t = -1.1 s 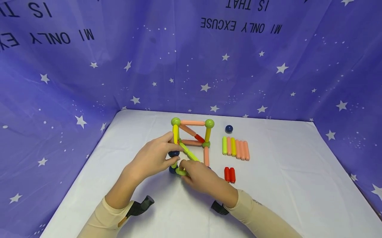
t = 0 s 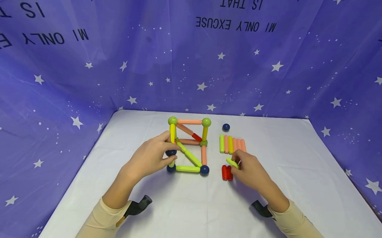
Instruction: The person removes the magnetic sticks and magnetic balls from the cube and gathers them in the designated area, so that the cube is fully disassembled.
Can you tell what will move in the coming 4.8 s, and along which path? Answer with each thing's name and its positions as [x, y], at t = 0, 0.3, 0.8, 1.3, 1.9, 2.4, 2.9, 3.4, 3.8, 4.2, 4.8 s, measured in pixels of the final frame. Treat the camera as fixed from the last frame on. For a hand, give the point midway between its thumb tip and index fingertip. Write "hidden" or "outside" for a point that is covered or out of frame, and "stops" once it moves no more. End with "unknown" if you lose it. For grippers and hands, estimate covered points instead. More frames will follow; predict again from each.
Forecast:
short green magnetic stick: [233, 163] [241, 171] [235, 173] stops
green magnetic ball: [207, 122] [207, 122] [207, 122] [206, 122] [205, 122] [208, 122] [228, 118] [234, 127] stops
long yellow magnetic stick: [205, 134] [205, 134] [205, 134] [205, 134] [205, 134] [205, 134] [205, 134] [205, 134] [205, 134] [205, 134] [212, 143]
right hand: [232, 166] [240, 173] [235, 165] [203, 124] [202, 122] [207, 118] [226, 117] [233, 126] [234, 125] [213, 122] [212, 145]

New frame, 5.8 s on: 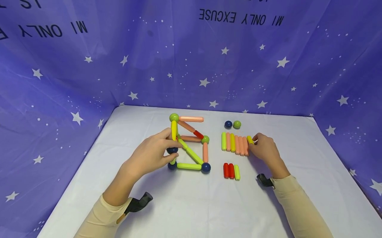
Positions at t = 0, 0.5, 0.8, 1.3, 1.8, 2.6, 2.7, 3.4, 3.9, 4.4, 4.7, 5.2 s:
long pink magnetic stick: [191, 119] [191, 119] [191, 119] [185, 126] [206, 138] [254, 143] [254, 143] [253, 147] stops
long pink magnetic stick: [187, 126] [187, 126] [187, 126] [187, 126] [187, 126] [187, 126] [187, 126] [187, 126] [183, 126] [184, 131] [190, 126] [232, 123]
right hand: [252, 143] [247, 139] [215, 128] [184, 131] [207, 140] [257, 144] [257, 144] [202, 129] [181, 128] [180, 132] [187, 125] [228, 125]

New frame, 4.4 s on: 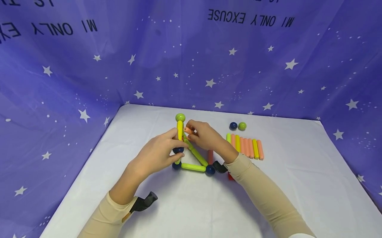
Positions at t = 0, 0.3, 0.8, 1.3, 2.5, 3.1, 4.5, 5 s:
long pink magnetic stick: [190, 132] [197, 126] [238, 125] [264, 141] [266, 150] stops
short red magnetic stick: [204, 136] [204, 136] [204, 136] [204, 136] [204, 136] [202, 140] [247, 173] [248, 172]
left hand: [184, 153] [184, 153] [184, 155] [184, 154] [184, 155] [185, 155] [184, 154] [179, 135]
right hand: [186, 132] [193, 125] [234, 126] [262, 141] [211, 138] [199, 143] [245, 169] [226, 157]

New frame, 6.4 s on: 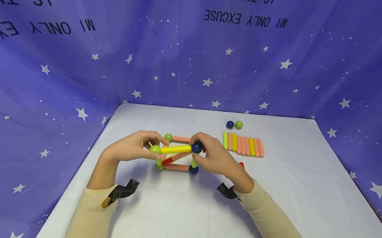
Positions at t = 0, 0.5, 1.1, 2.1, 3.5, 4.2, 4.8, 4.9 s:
dark blue magnetic ball: [197, 147] [206, 154] [202, 158] [209, 157] [250, 126] [247, 127] stops
long yellow magnetic stick: [176, 149] [185, 154] [181, 157] [180, 155] stops
long pink magnetic stick: [181, 155] [190, 162] [185, 164] stops
long green magnetic stick: [195, 162] [202, 166] [198, 170] stops
left hand: [162, 150] [171, 157] [170, 161] [171, 160] [170, 160] [169, 160] [166, 159] [166, 158]
right hand: [191, 151] [196, 157] [192, 161] [196, 162] [248, 126] [243, 124] [200, 145] [190, 150]

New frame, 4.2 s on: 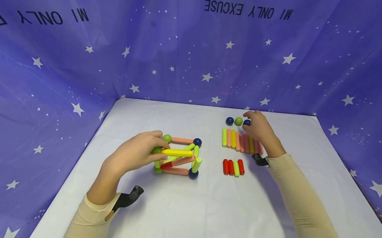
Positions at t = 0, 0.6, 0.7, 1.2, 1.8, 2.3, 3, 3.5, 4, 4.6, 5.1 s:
long yellow magnetic stick: [177, 153] [177, 153] [175, 152] [176, 154] [208, 142] [257, 131] [265, 142] [265, 146] stops
long pink magnetic stick: [183, 161] [183, 161] [183, 161] [183, 161] [183, 161] [183, 161] [183, 161] [183, 161] [179, 161] [220, 136] [259, 137]
right hand: [243, 121] [198, 142] [188, 148] [178, 158] [211, 147] [260, 133] [267, 147] [212, 149] [184, 157] [224, 137] [264, 140]

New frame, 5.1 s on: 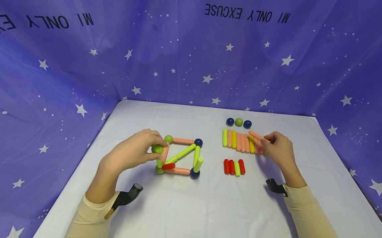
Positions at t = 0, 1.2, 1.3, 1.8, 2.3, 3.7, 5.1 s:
long pink magnetic stick: [258, 137] [269, 145] stops
long green magnetic stick: [199, 165] [199, 165] [199, 165] [202, 166] [215, 178] [273, 143] [273, 146]
right hand: [264, 140] [240, 143] [227, 146] [202, 169] [217, 181] [275, 147] [184, 157]

